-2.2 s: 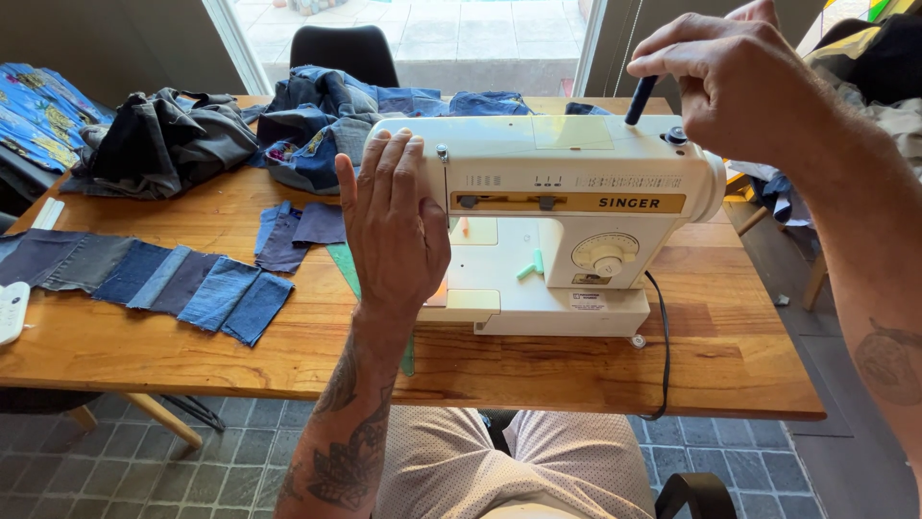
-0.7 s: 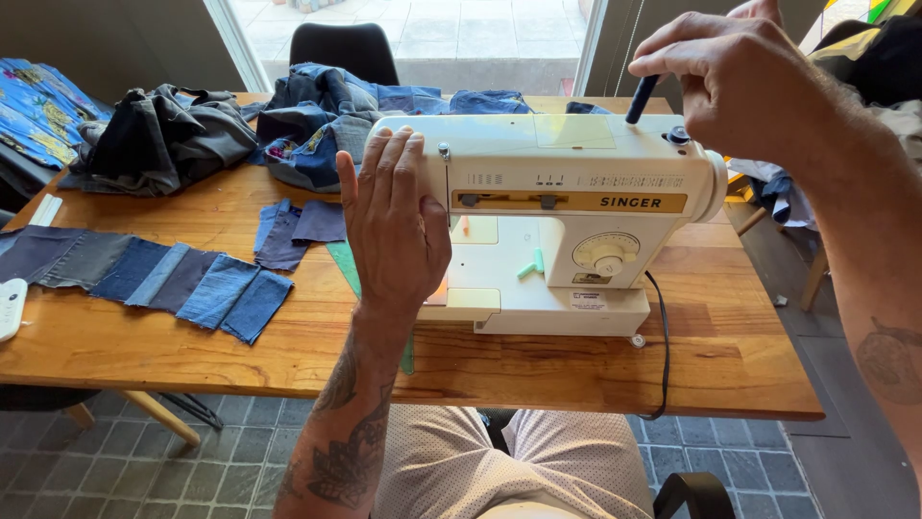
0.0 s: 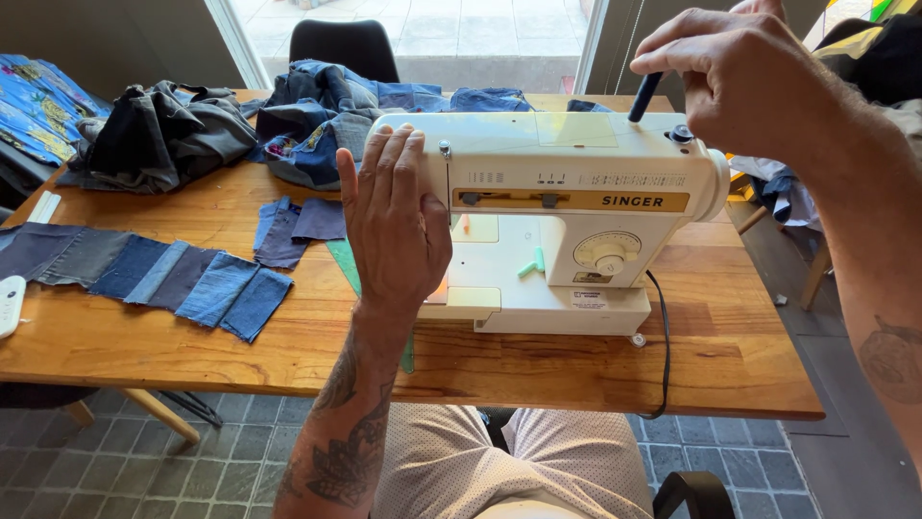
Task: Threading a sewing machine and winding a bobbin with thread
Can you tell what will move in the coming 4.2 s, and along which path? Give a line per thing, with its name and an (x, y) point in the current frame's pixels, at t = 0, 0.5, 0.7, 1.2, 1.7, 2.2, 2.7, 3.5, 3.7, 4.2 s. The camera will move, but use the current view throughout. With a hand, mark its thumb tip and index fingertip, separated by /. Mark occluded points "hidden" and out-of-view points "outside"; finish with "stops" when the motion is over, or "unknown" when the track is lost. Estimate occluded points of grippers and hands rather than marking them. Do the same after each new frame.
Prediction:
left hand: (426, 194)/(422, 137) (428, 193)/(422, 137) (426, 193)/(422, 138) (426, 194)/(422, 138) (426, 193)/(422, 137) (426, 190)/(419, 130) (523, 235)/(525, 180) stops

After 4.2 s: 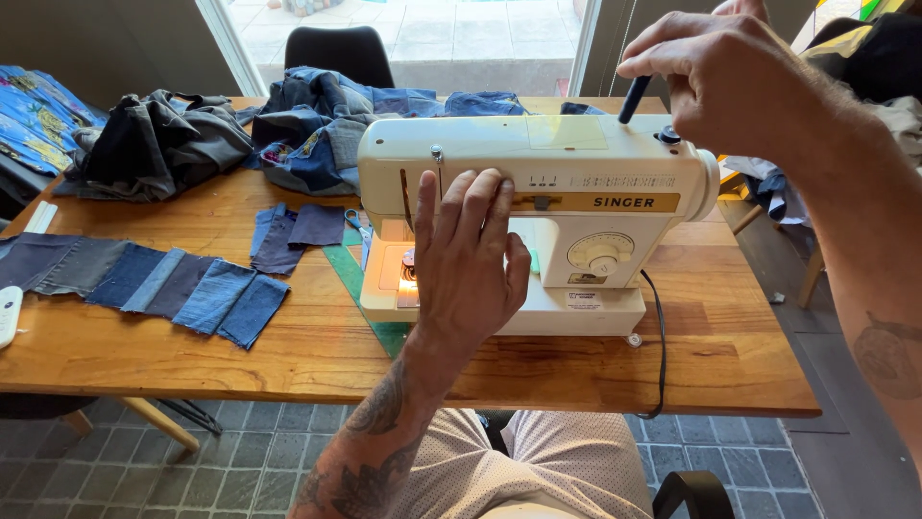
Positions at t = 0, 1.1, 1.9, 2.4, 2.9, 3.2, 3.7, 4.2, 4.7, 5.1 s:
navy thread spool: (632, 99) (633, 100) (634, 100) (633, 99) (636, 98) (635, 99) (635, 99) (667, 45) outside (726, 32)
left hand: (512, 233)/(510, 180) (510, 234)/(510, 182) (509, 233)/(509, 181) (510, 233)/(510, 181) (511, 234)/(510, 183) (516, 240)/(518, 191) (554, 130)/(557, 98) (631, 108)/(620, 118) (642, 129)/(657, 91) (529, 108)/(517, 122)
right hand: (678, 76)/(628, 80) (677, 74)/(629, 81) (677, 77)/(630, 81) (684, 71)/(630, 77) (659, 71)/(622, 67) (659, 69)/(627, 61) (677, 95)/(656, 76) (657, 42)/(658, 32) outside (748, 24)/(705, 31)

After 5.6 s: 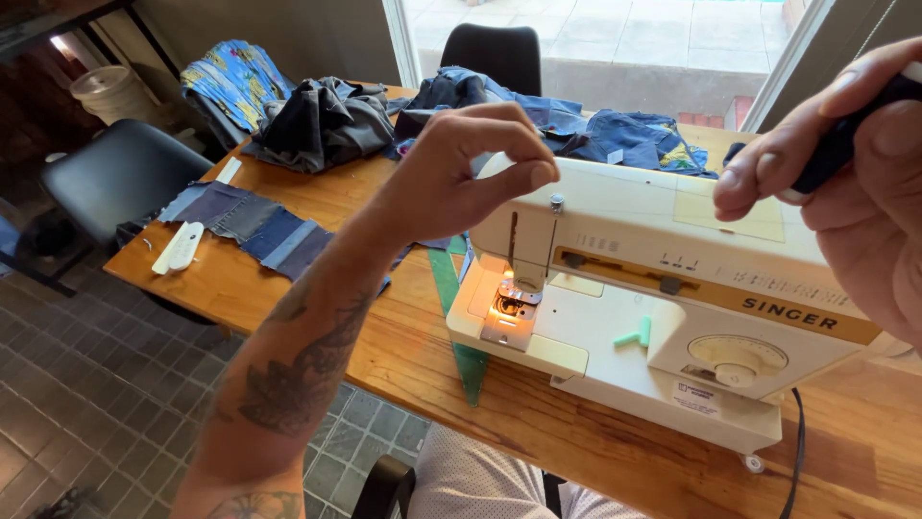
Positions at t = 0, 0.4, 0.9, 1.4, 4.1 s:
navy thread spool: (853, 133) (735, 295) (558, 421) hidden (441, 453)
left hand: (556, 171)/(556, 177) (525, 230)/(528, 230) (532, 420)/(543, 395) (515, 396)/(523, 378) (483, 454)/(491, 460)
right hand: (883, 123)/(830, 109) (746, 313)/(726, 278) (557, 432)/(554, 418) (417, 389)/(421, 362) outside

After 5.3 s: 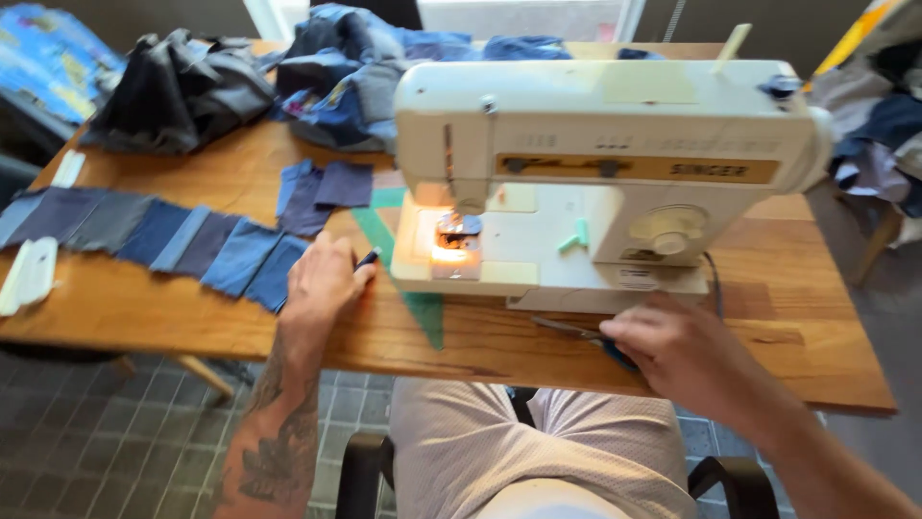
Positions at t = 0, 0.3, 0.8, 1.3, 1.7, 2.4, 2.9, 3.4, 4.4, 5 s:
bobbin with navy thread: (781, 87) (781, 87) (714, 213) (638, 360) (585, 405) (567, 404) (564, 409) (566, 413) (504, 369) (559, 402)
left hand: (373, 266)/(353, 265) (373, 281)/(357, 263) (362, 314)/(344, 293) (591, 389)/(584, 338) (579, 413)/(581, 393) (570, 416)/(567, 398) (568, 423)/(563, 405) (565, 420)/(563, 405) (505, 377)/(504, 370) (557, 414)/(551, 398)
right hand: (631, 344)/(611, 333) (799, 116)/(818, 76) (832, 55)/(808, 51) (643, 382)/(631, 333) (597, 422)/(586, 398) (584, 419)/(578, 404) (593, 408)/(585, 394) (600, 408)/(586, 387) (671, 498)/(680, 505) (574, 416)/(563, 391)

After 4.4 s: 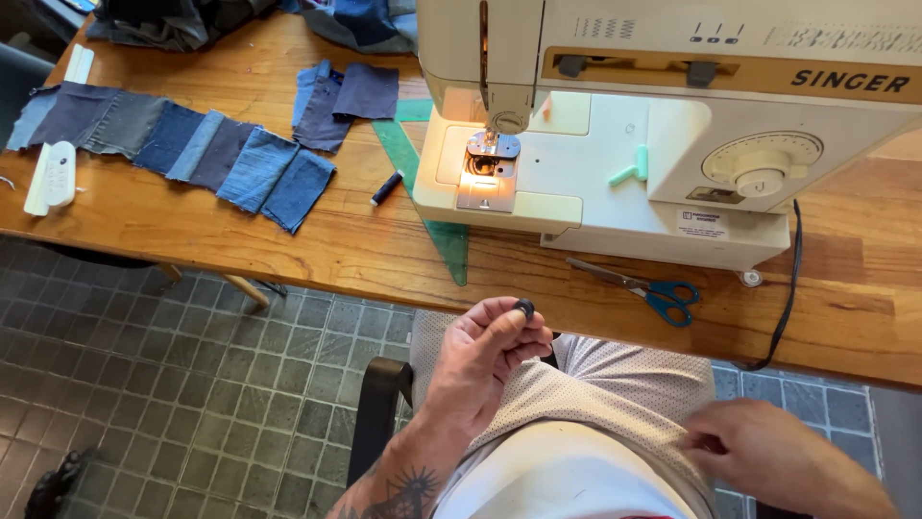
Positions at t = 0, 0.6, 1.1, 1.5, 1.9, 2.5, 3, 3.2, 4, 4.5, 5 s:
bobbin with navy thread: (524, 310) (582, 353) (580, 355) (601, 326) (600, 280) (509, 228) (477, 200) (483, 194) (477, 190) (473, 203) (481, 219)
left hand: (524, 319)/(524, 310) (578, 366)/(573, 348) (580, 367)/(573, 351) (581, 357)/(571, 338) (551, 320)/(546, 307) (516, 241)/(509, 217) (476, 209)/(470, 186) (479, 206)/(459, 167) (474, 192)/(476, 172) (458, 196)/(471, 191) (472, 222)/(485, 204)
right hand: (690, 453)/(698, 461) (597, 369)/(587, 341) (596, 362)/(581, 334) (607, 342)/(597, 319) (610, 295)/(597, 272) (519, 243)/(520, 222) (517, 222)/(515, 212) (501, 228)/(502, 178) (477, 198)/(475, 174) (497, 192)/(485, 178) (487, 206)/(465, 198)

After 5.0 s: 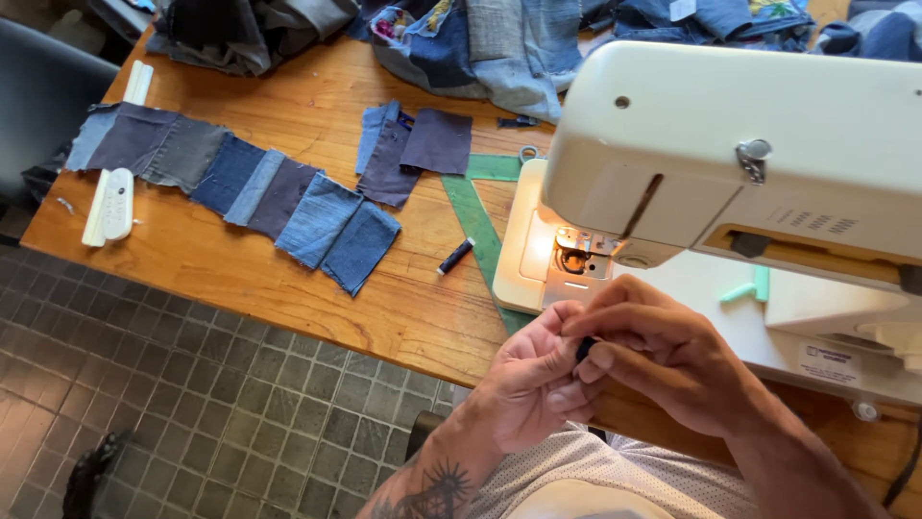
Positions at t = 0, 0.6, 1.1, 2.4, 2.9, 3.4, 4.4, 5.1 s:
bobbin with navy thread: (585, 349) (601, 307) (591, 286) (565, 250) (565, 246) (565, 252) stops
left hand: (570, 346)/(581, 316) (586, 330)/(588, 304) (579, 298)/(581, 280) (565, 271)/(561, 257) (565, 276)/(569, 262) (555, 278)/(559, 263) (536, 278)/(531, 272) (558, 274)/(553, 258)
right hand: (601, 349)/(570, 328) (607, 296)/(605, 292) (609, 287)/(599, 276) (588, 262)/(604, 297) (593, 263)/(623, 294) (608, 291)/(586, 264) (625, 285)/(666, 330) (604, 282)/(605, 298)

